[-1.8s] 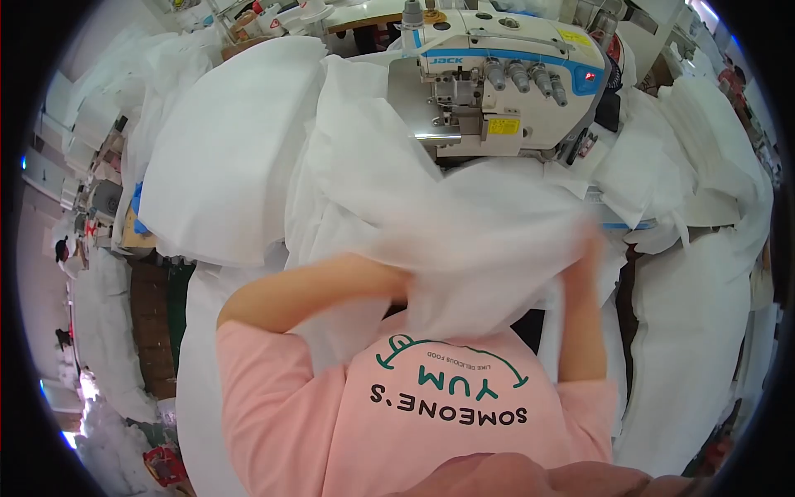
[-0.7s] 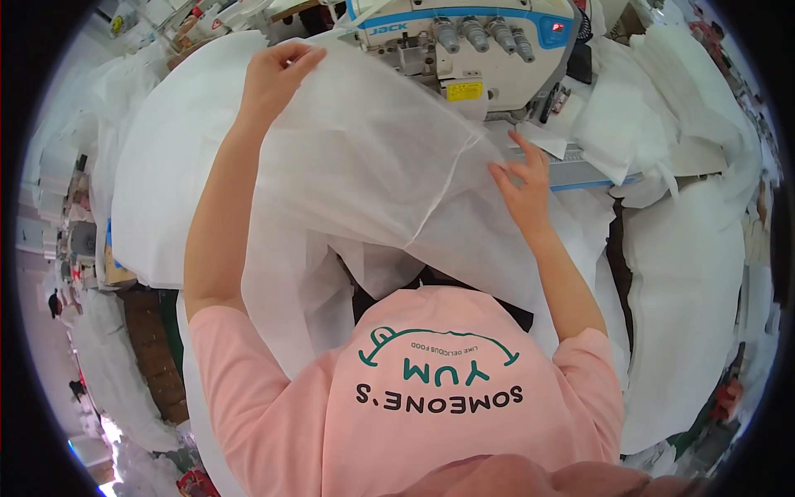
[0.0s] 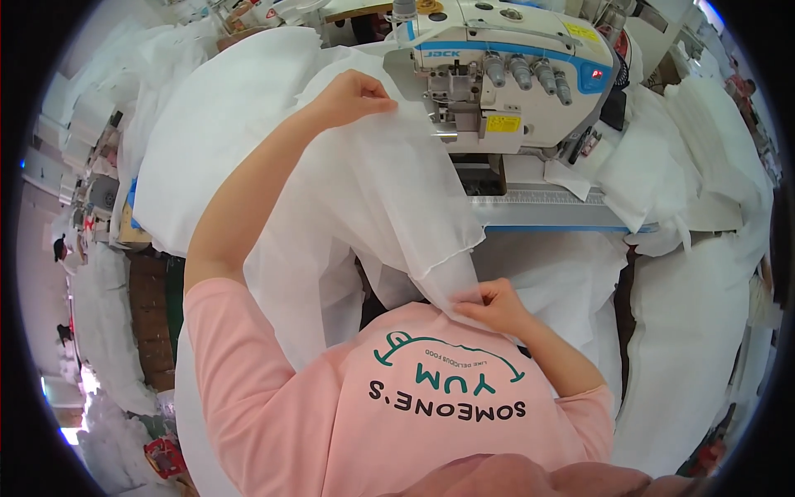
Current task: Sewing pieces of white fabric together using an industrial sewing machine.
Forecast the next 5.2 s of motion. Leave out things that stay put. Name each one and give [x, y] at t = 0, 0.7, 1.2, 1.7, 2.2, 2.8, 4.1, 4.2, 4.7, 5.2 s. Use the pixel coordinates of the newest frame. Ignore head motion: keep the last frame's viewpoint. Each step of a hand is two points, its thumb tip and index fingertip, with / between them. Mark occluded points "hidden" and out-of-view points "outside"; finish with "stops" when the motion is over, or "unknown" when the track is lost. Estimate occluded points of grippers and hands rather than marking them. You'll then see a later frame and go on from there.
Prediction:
sheer white fabric cover: [373, 199] [398, 188] [354, 173] [356, 183] [331, 158] [368, 207] [378, 214] [375, 246] [289, 242] [292, 240]
white fabric strip: hidden hidden hidden hidden hidden hidden [671, 148] [635, 152] hidden hidden
left hand: [388, 107]/[383, 109] [396, 304]/[393, 295] [343, 162]/[347, 156] [345, 124]/[346, 114] [352, 102]/[361, 72] [436, 109]/[451, 96] [291, 158]/[295, 139] [275, 185]/[281, 168] [193, 171]/[198, 137] [303, 118]/[334, 90]
right hand: [458, 312]/[452, 302] [474, 344]/[461, 331] [441, 248]/[436, 238] [430, 255]/[426, 254] [428, 147]/[415, 151] [477, 243]/[469, 246] [709, 155]/[711, 149] [637, 181]/[631, 172] [396, 304]/[386, 297] [417, 236]/[412, 231]

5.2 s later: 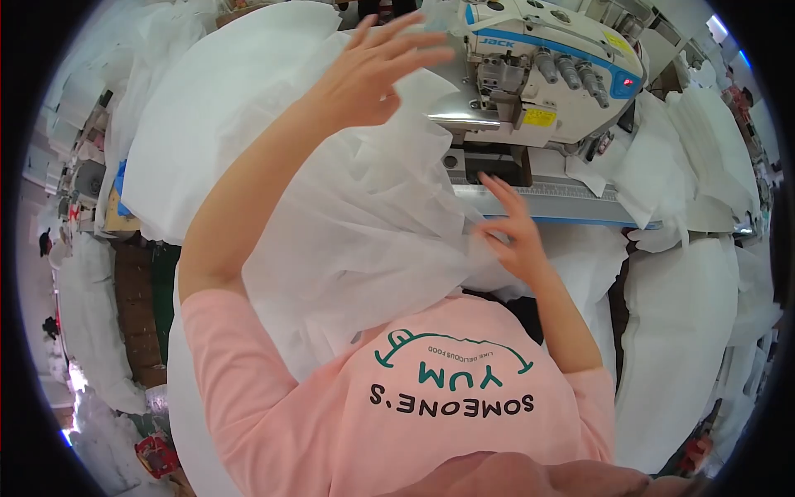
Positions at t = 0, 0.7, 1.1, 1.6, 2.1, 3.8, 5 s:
sheer white fabric cover: [360, 224] [462, 258] [477, 259] [471, 246] [460, 242] [353, 197] [382, 182]
left hand: [386, 79]/[439, 52] [480, 204]/[499, 166] [529, 148]/[516, 146] [506, 160]/[500, 150] [482, 163]/[497, 163] [272, 75]/[276, 48] [363, 136]/[356, 123]
right hand: [490, 226]/[485, 220] [539, 324]/[529, 319] [504, 215]/[499, 208] [520, 164]/[522, 157] [524, 163]/[517, 161] [428, 304]/[414, 288] [540, 212]/[527, 200]

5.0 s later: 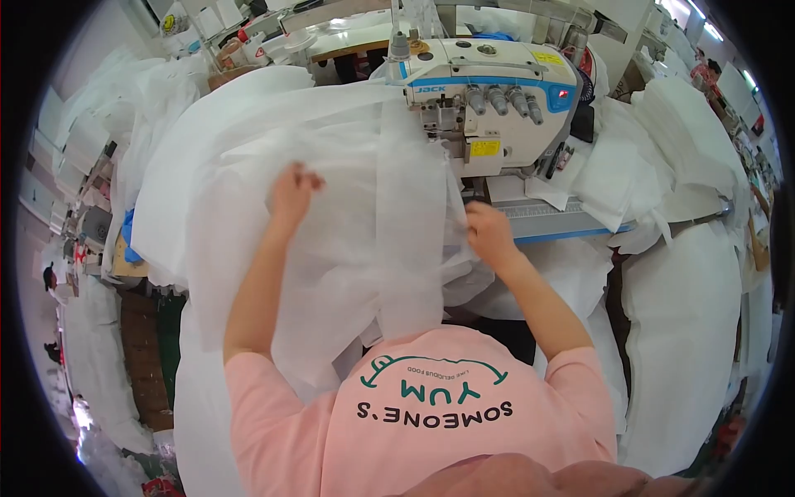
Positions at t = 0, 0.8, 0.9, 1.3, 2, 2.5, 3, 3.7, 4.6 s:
sheer white fabric cover: [329, 211] [323, 177] [322, 181] [346, 174] [375, 161] [344, 173] [313, 162] [325, 175] [376, 207]
white fabric strip: [407, 230] [428, 221] [423, 219] [434, 228] [441, 178] [415, 182] [426, 225] [435, 243] hidden
small white label: hidden hidden hidden hidden [548, 174] [538, 160] hidden hidden hidden
left hand: [316, 179]/[312, 169] [422, 228]/[423, 224] [421, 235]/[421, 227] [403, 214]/[389, 187] [451, 216]/[451, 210] [411, 208]/[415, 208] [418, 159]/[414, 159] [434, 198]/[441, 180] [334, 174]/[332, 159]
right hand: [466, 221]/[453, 213] [433, 211]/[422, 206] [433, 217]/[422, 211] [443, 232]/[439, 224] [556, 184]/[557, 182] [539, 166]/[540, 163] [417, 175]/[420, 151] [436, 172]/[427, 177] [484, 234]/[478, 218]

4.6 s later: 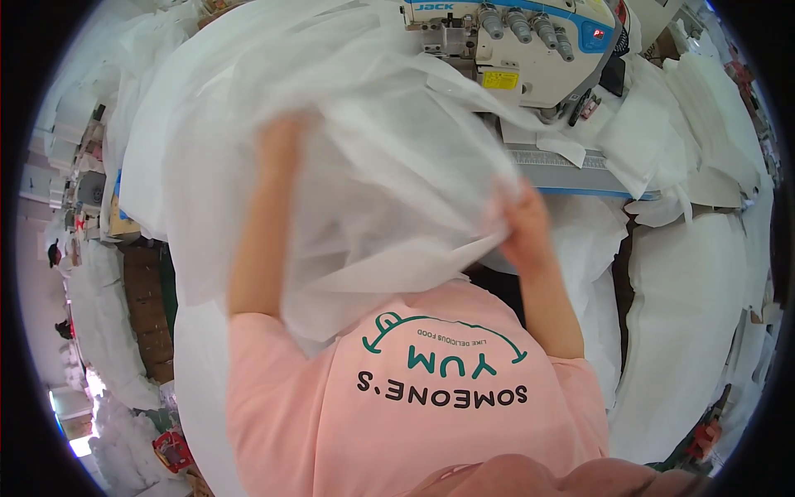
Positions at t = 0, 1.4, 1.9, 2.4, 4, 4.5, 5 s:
sheer white fabric cover: [348, 162] [303, 134] [274, 142] [295, 129] [253, 164] [112, 182] [132, 242]
left hand: [298, 122]/[296, 103] [391, 143]/[393, 104] [397, 149]/[404, 95] [435, 129]/[438, 94] [194, 63]/[202, 48] unknown
right hand: [491, 201]/[484, 179] [472, 151]/[454, 144] [431, 151]/[423, 150] [466, 116]/[466, 91] [359, 217]/[350, 197] [184, 35]/[168, 35] [69, 127]/[99, 86]

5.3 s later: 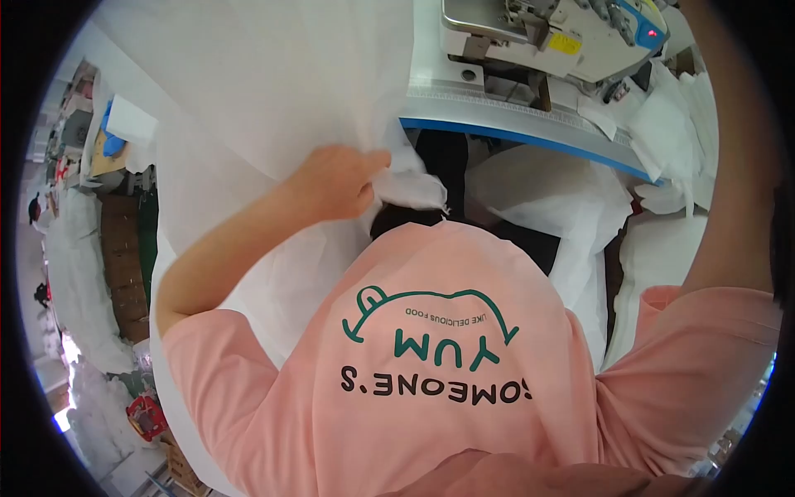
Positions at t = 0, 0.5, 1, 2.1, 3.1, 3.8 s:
sheer white fabric cover: [298, 87] [376, 82] [607, 246] hidden hidden hidden
long white fabric piece: hidden hidden hidden [287, 263] [255, 340] [465, 138]
left hand: [363, 177]/[377, 162] [460, 214]/[468, 207] [610, 289]/[638, 277] [312, 199]/[299, 190] [247, 316]/[231, 303] outside

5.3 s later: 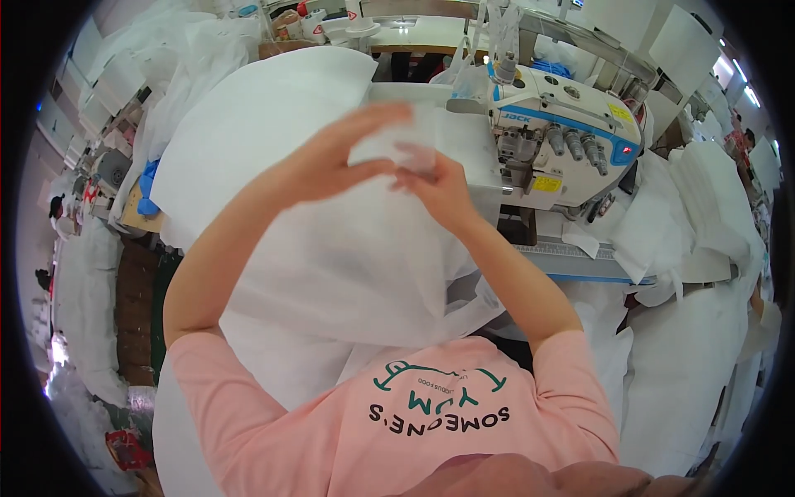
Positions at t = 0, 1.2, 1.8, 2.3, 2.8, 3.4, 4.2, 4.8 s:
long white fabric piece: [460, 311] [520, 332] [492, 292] [464, 263] [491, 276] [487, 258] [499, 271] [433, 228]
white fabric panel: [348, 236] [446, 237] [469, 199] [438, 157] [454, 185] [462, 178] [493, 214] [467, 156]
left hand: [387, 179]/[409, 143] [511, 208]/[528, 187] [504, 105]/[502, 80] [392, 198]/[398, 209] [437, 262]/[448, 251] [414, 219]/[415, 206] [466, 314]/[489, 287] [373, 110]/[378, 103]
right hand: [405, 171]/[401, 153] [486, 343]/[489, 334] [541, 201]/[538, 188] [540, 262]/[540, 245] [541, 268]/[551, 263] [563, 272]/[555, 270] [570, 298]/[554, 293] [521, 220]/[508, 222]

